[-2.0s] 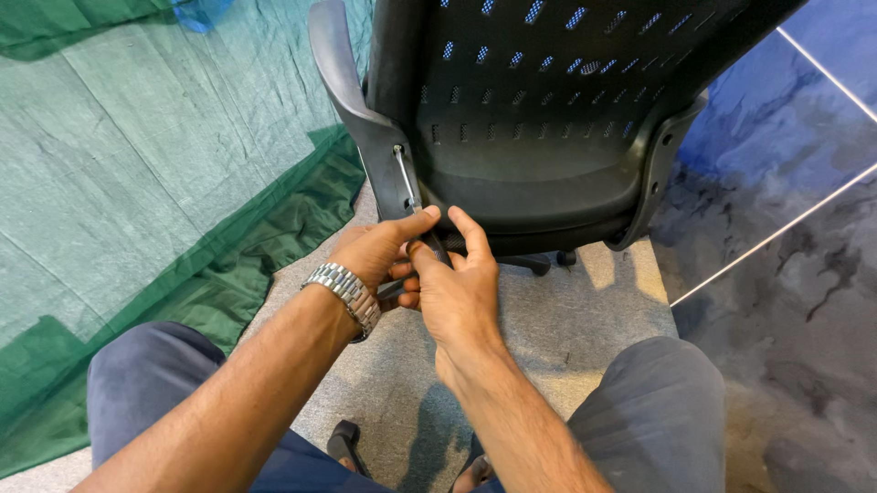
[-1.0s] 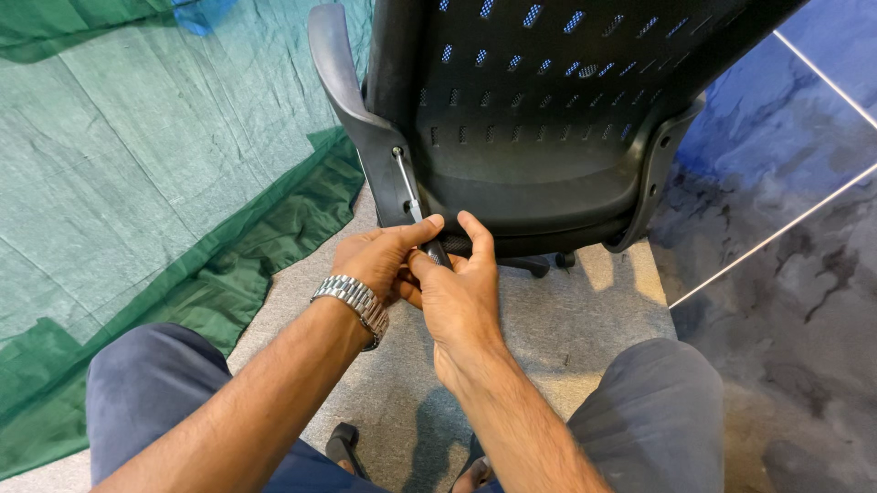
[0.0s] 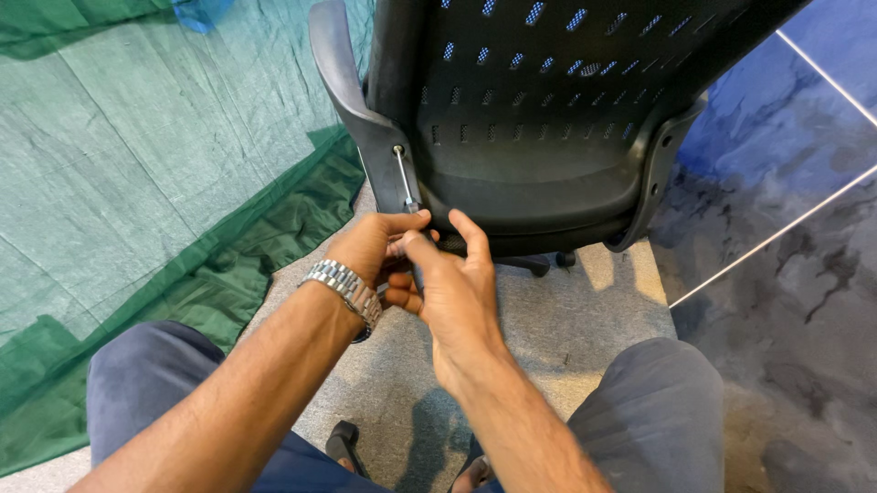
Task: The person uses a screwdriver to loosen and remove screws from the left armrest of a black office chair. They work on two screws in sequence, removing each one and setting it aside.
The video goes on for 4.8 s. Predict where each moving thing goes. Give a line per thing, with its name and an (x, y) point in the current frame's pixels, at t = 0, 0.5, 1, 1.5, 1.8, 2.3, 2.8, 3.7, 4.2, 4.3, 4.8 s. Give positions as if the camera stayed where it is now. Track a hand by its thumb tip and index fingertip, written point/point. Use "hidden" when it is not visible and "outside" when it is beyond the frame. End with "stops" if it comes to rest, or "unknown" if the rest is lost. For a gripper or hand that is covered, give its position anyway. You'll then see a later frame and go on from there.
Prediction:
left hand: (428, 210)/(427, 234) (428, 202)/(413, 237) (422, 213)/(427, 235) (437, 216)/(423, 238) (418, 206)/(417, 230) (429, 206)/(417, 232) (405, 222)/(421, 230) (413, 204)/(428, 228) (411, 209)/(414, 232) (409, 211)/(422, 231) (412, 205)/(409, 230)
right hand: (412, 246)/(455, 219) (430, 240)/(456, 217) (447, 219)/(417, 236) (418, 235)/(459, 221) (449, 209)/(412, 231) (414, 232)/(465, 217) (438, 230)/(402, 249) (433, 228)/(406, 245) (436, 222)/(402, 244) (438, 224)/(404, 247) (419, 224)/(402, 242)

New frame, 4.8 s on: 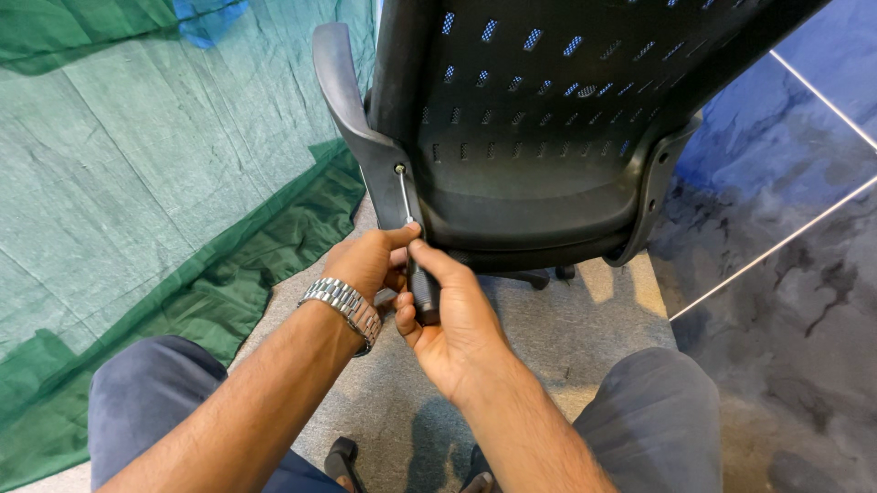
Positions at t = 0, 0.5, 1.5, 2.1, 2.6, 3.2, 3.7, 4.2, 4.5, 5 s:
left hand: (410, 223)/(407, 248) (421, 219)/(409, 247) (410, 220)/(407, 238) (417, 221)/(428, 241) (401, 230)/(421, 237) (417, 220)/(408, 243) (424, 219)/(409, 250) (403, 220)/(408, 244) (423, 221)/(407, 239) (405, 218)/(427, 231)
right hand: (417, 242)/(400, 260) (409, 249)/(399, 260) (421, 231)/(406, 250) (421, 251)/(411, 261) (444, 241)/(403, 262) (426, 236)/(404, 256) (415, 249)/(403, 258) (429, 235)/(397, 253) (402, 251)/(396, 256) (427, 239)/(402, 250)

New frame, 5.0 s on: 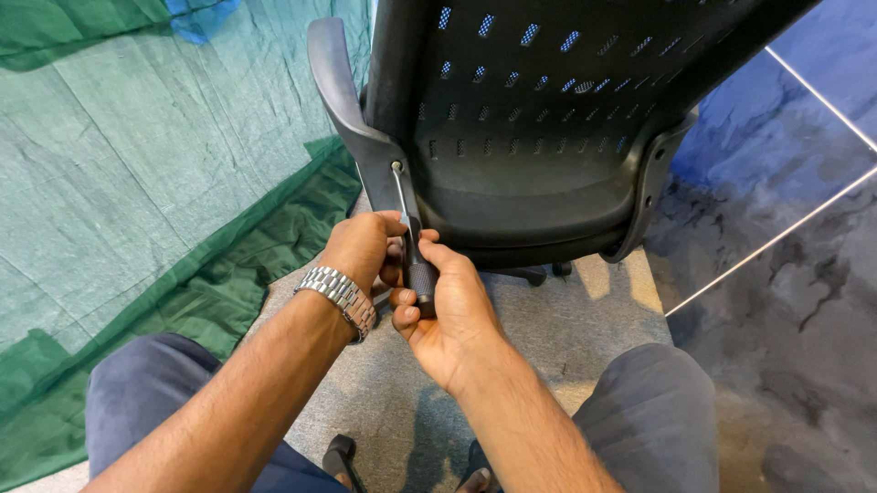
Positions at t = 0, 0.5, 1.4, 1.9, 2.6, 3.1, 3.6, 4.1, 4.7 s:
left hand: (403, 214)/(425, 228) (406, 217)/(397, 220) (406, 217)/(412, 227) (423, 226)/(408, 237) (427, 223)/(412, 243) (410, 221)/(404, 240) (411, 214)/(404, 231) (384, 180)/(393, 182) (388, 177)/(388, 165)
right hand: (425, 235)/(400, 247) (413, 237)/(401, 252) (443, 232)/(424, 239) (409, 253)/(439, 235) (411, 250)/(405, 245) (433, 229)/(408, 240) (408, 245)/(430, 231) (417, 244)/(425, 232) (419, 254)/(432, 235)

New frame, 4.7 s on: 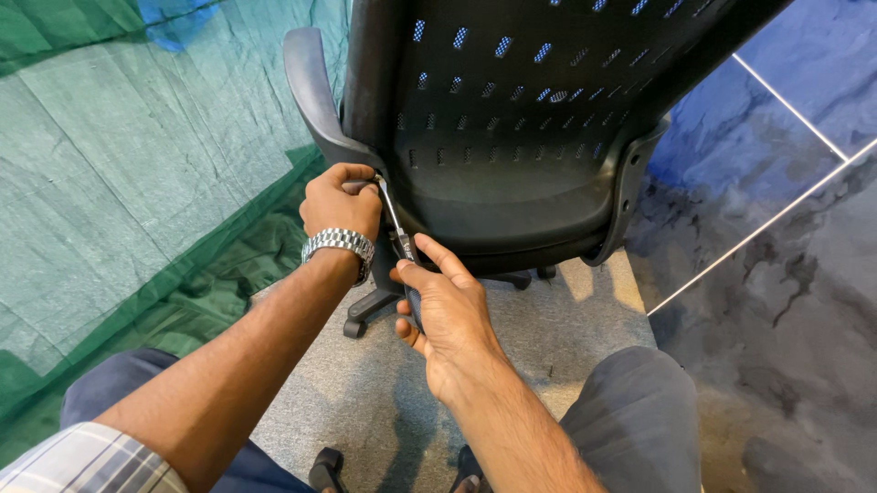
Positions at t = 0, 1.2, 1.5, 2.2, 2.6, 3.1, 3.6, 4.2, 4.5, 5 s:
black-handled screwdriver: (406, 249) (418, 276) (435, 274) (455, 268) (483, 269) (521, 290) (554, 309) (603, 316) (619, 323) (628, 328)
small silver screw: (378, 178) (371, 184) (374, 179) (406, 203) (453, 252) (480, 282) (513, 298) (561, 310) (577, 313) (586, 312)
black office chair: (493, 152) (495, 155) (495, 155) (499, 147) (502, 146) (505, 151) (506, 151) (517, 155) (508, 156) (507, 153)
left hand: (370, 186)/(370, 174) (367, 189)/(360, 191) (369, 190)/(365, 193) (403, 212)/(394, 214) (439, 266)/(434, 263) (476, 290)/(464, 276) (465, 271)/(406, 229) (481, 257)/(380, 216) (463, 261)/(371, 216) (443, 259)/(358, 205)
right hand: (401, 261)/(415, 242) (421, 292)/(430, 273) (428, 290)/(428, 279) (445, 273)/(442, 274) (471, 272)/(463, 274) (485, 281)/(483, 282) (519, 299)/(520, 292) (572, 304)/(569, 308) (587, 311)/(584, 309) (586, 317)/(592, 308)

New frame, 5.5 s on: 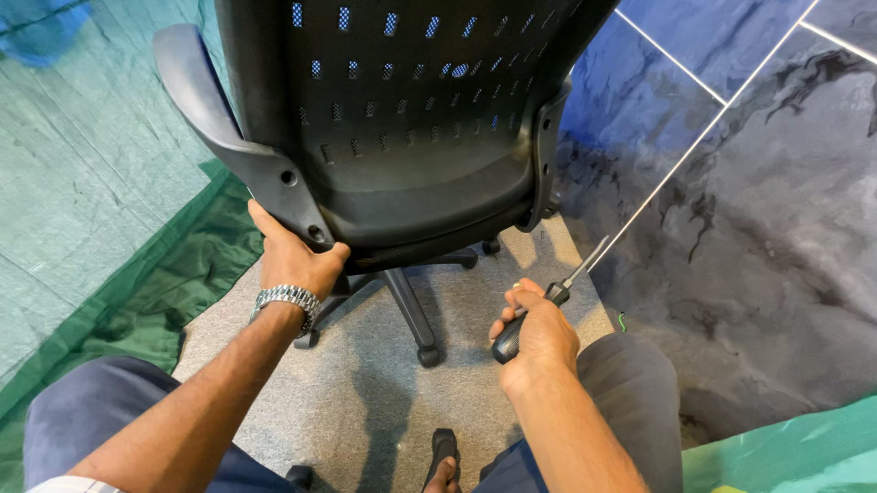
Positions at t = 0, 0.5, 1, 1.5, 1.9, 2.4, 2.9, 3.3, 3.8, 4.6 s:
black-handled screwdriver: (555, 294) (590, 299) (420, 280) (330, 298) (333, 295) (331, 297) (335, 290) (330, 294) (335, 290) (329, 299)
small metal screw: (317, 234) (317, 234) (317, 234) (317, 234) (259, 239) (263, 241) (267, 241) (260, 242) (270, 242) (278, 249)
left hand: (339, 251)/(240, 201) (340, 250)/(242, 198) (326, 257)/(250, 209) (296, 250)/(307, 255) (306, 244)/(312, 259) (304, 246)/(313, 256) (309, 244)/(313, 252) (308, 240)/(313, 249) (312, 240)/(318, 248) (279, 211)/(286, 219)
right hand: (519, 292)/(522, 281) (560, 289)/(561, 290) (405, 279)/(398, 289) (334, 295)/(319, 301) (328, 299)/(319, 295) (333, 294)/(320, 278) (320, 289)/(330, 265) (326, 294)/(309, 280) (320, 301)/(327, 264) (332, 294)/(327, 269)

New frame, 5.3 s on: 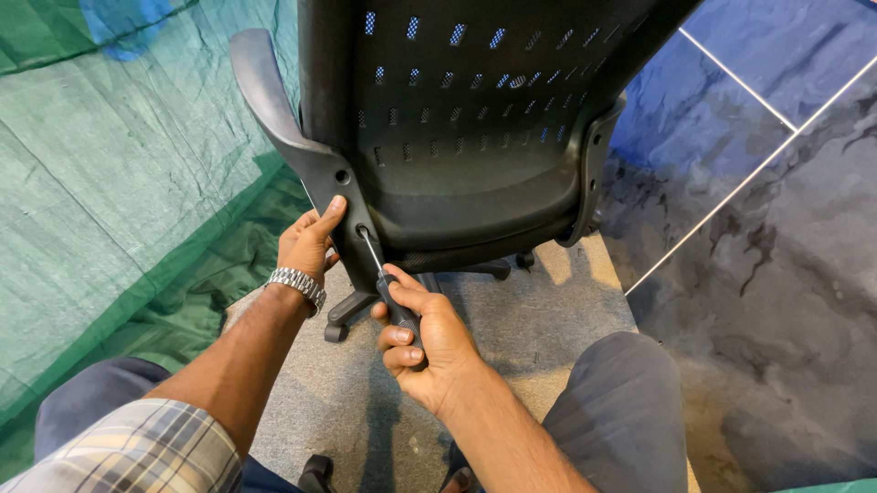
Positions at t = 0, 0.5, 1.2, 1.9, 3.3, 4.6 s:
left hand: (340, 197)/(340, 214) (342, 197)/(343, 213) (337, 199)/(340, 215) (343, 196)/(345, 213) (381, 244)/(375, 262) (373, 242)/(381, 256)
right hand: (393, 286)/(386, 263) (390, 300)/(389, 269) (386, 307)/(388, 273) (397, 291)/(385, 270) (387, 299)/(394, 277) (387, 297)/(392, 273)

